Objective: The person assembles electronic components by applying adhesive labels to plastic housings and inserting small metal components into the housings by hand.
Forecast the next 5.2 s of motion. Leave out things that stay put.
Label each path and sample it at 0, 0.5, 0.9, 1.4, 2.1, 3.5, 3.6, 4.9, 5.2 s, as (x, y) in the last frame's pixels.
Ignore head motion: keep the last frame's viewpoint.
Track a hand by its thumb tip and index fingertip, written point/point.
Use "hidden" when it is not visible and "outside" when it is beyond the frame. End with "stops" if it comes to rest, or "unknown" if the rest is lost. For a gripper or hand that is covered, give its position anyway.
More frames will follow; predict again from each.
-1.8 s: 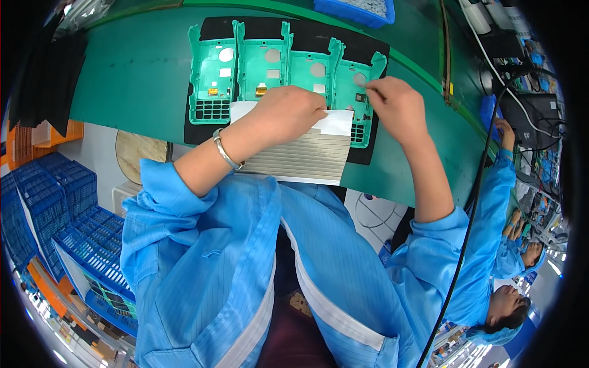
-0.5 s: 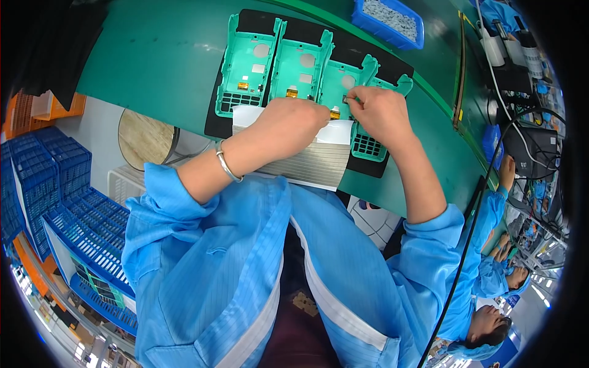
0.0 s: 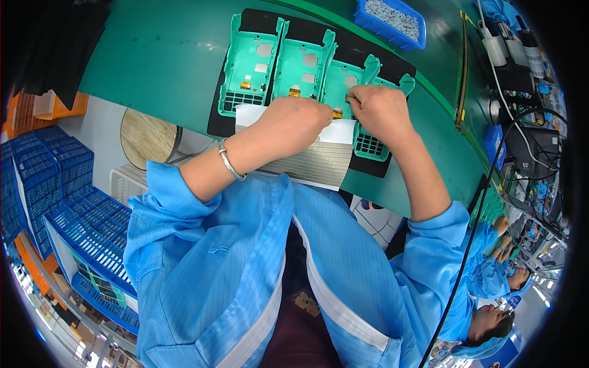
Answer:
sheet of adhesive labels: (298, 156) (289, 149) (285, 149) (287, 148) (286, 149) (266, 141) (267, 142) (227, 75) outside
left hand: (323, 123)/(319, 121) (320, 112)/(325, 104) (306, 110)/(309, 104) (293, 110)/(292, 110) (294, 110)/(292, 112) (264, 106)/(266, 105) (268, 106)/(270, 104) (200, 37)/(206, 13) (192, 53)/(183, 25)
right hand: (356, 100)/(357, 101) (326, 138)/(326, 130) (321, 138)/(321, 138) (318, 79)/(320, 79) (318, 78)/(321, 79) (271, 68)/(273, 65) (272, 66)/(276, 67) (264, 67)/(263, 49) outside

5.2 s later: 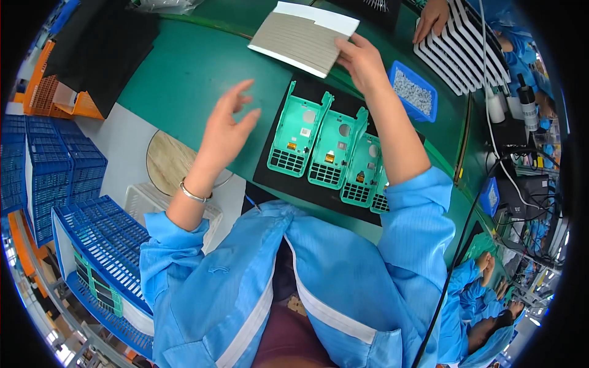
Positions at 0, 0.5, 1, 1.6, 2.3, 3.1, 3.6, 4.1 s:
sheet of adhesive labels: (303, 39) (290, 47) (293, 42) stops
handful of small gray parts: hidden hidden (414, 92) (360, 142) (347, 168) (336, 180) hidden hidden
left hand: (254, 112)/(248, 83) (271, 134)/(273, 115) (285, 70)/(295, 59) (354, 110)/(379, 119) (348, 137)/(367, 144) (346, 164)/(356, 159) (340, 163)/(347, 163) (341, 159)/(347, 156)
right hand: (336, 42)/(338, 36) (402, 97)/(409, 85) (416, 94)/(415, 87) (367, 146)/(364, 133) (360, 174)/(360, 168) (386, 181)/(384, 183) (383, 181)/(381, 182) (383, 199)/(382, 181)

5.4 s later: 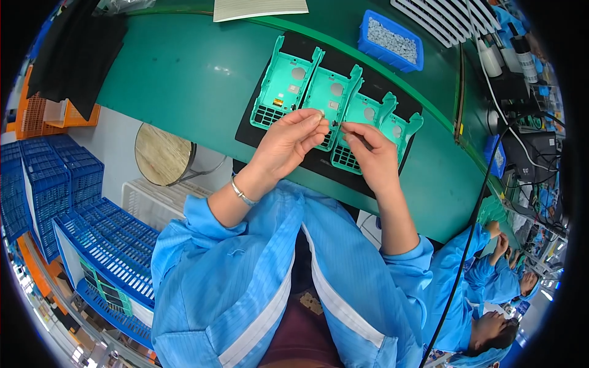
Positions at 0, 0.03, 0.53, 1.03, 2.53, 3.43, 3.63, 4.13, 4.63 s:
handful of small gray parts: hidden hidden hidden (296, 145) (238, 131) (243, 140) (242, 138) (241, 135) (246, 129)
left hand: (311, 116)/(320, 114) (310, 116)/(319, 114) (320, 125)/(327, 124) (302, 119)/(317, 112) (234, 103)/(247, 97) (247, 111)/(255, 106) (252, 111)/(259, 104) (242, 105)/(251, 102) (246, 100)/(255, 98)
right hand: (348, 136)/(344, 126) (347, 136)/(344, 126) (336, 134)/(336, 128) (356, 127)/(356, 130) (303, 156)/(298, 145) (318, 117)/(317, 119) (325, 96)/(329, 98) (323, 98)/(324, 104) (325, 106)/(327, 94)

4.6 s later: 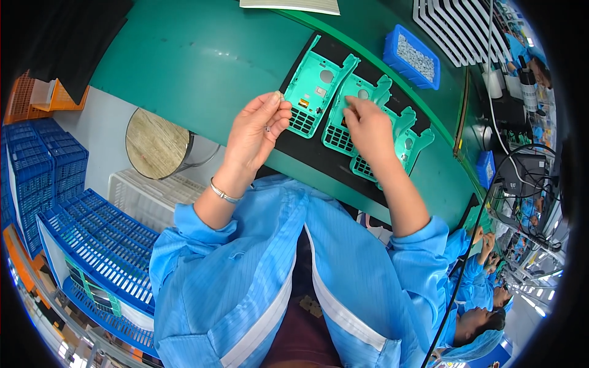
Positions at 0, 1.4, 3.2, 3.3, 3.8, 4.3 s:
handful of small gray parts: (268, 128) (269, 124) (265, 119) (261, 118) hidden hidden
left hand: (271, 97)/(280, 96) (266, 98)/(273, 95) (260, 94)/(276, 90) (259, 93)/(273, 88) (403, 22)/(406, 28) (429, 34)/(421, 24)
right hand: (347, 112)/(348, 100) (286, 103)/(283, 99) (311, 92)/(305, 81) (309, 102)/(301, 81) (336, 140)/(329, 123) (409, 159)/(412, 149)

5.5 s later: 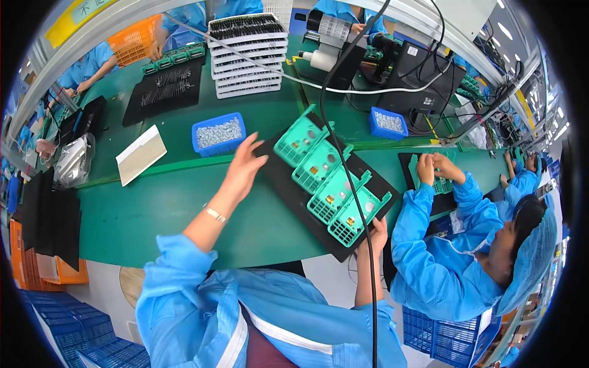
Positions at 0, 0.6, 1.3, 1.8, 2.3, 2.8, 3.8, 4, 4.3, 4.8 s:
sheet of adhesive labels: (141, 155) (141, 155) (141, 155) (141, 155) (136, 158) (135, 144) stops
green plastic housing: (300, 140) (308, 131) (308, 131) (308, 131) (308, 131) (308, 131) (308, 131) (308, 131) (308, 131) hidden
black foam mat: (322, 184) (289, 183) (289, 183) (289, 183) (289, 183) (289, 183) hidden hidden hidden hidden
black foam mat: hidden hidden (28, 213) (109, 231) (113, 230) (117, 228) (218, 222) (231, 189) (203, 197) (168, 223)
black foam mat: hidden hidden hidden (81, 262) (84, 259) (108, 222) stops
left hand: (263, 159)/(258, 136) (117, 211)/(108, 198) (38, 234)/(33, 233) (125, 289)/(118, 283) (149, 279)/(142, 271) (133, 273)/(124, 270) (168, 269)/(164, 261) (176, 294)/(165, 283) outside outside
right hand: (373, 219)/(377, 204) (274, 242)/(269, 237) (190, 254)/(186, 253) (148, 223)/(145, 217) (158, 170)/(155, 162) (138, 182)/(139, 170) (276, 169)/(273, 151) (274, 156)/(279, 138) (236, 172)/(232, 154) (167, 304)/(160, 304)

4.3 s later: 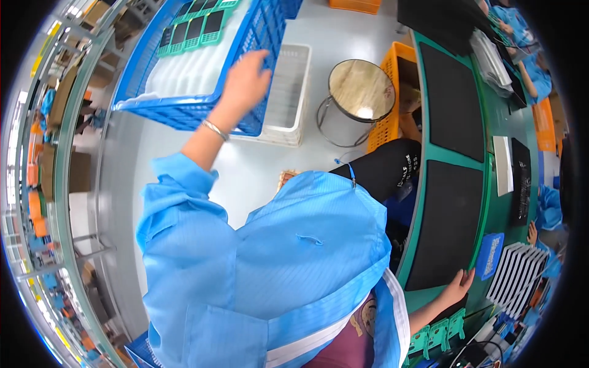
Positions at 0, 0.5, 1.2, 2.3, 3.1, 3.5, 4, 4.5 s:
black foam mat: (448, 224) (458, 197) stops
blue crate with white liner: (198, 60) (205, 59) (207, 71) (214, 67) stops
pair of green plastic housings: (203, 29) (203, 29) (203, 29) (216, 34) (264, 18) (341, 51) (381, 107) (413, 123)
pair of green plastic housings: (173, 39) (173, 39) (173, 39) (173, 39) (173, 39) (173, 39) (177, 49) (167, 53)
left hand: (265, 71)/(266, 53) (235, 87)/(231, 76) (233, 103)/(229, 76) (220, 19)/(217, 21) outside outside (174, 37)/(169, 40) (160, 35)/(159, 34)
right hand: (463, 271)/(473, 269) (400, 174)/(400, 162) (308, 123)/(304, 114) (320, 109)/(316, 104) (255, 31)/(254, 14) (337, 41)/(338, 39) (378, 97)/(379, 96) (416, 109)/(417, 109)

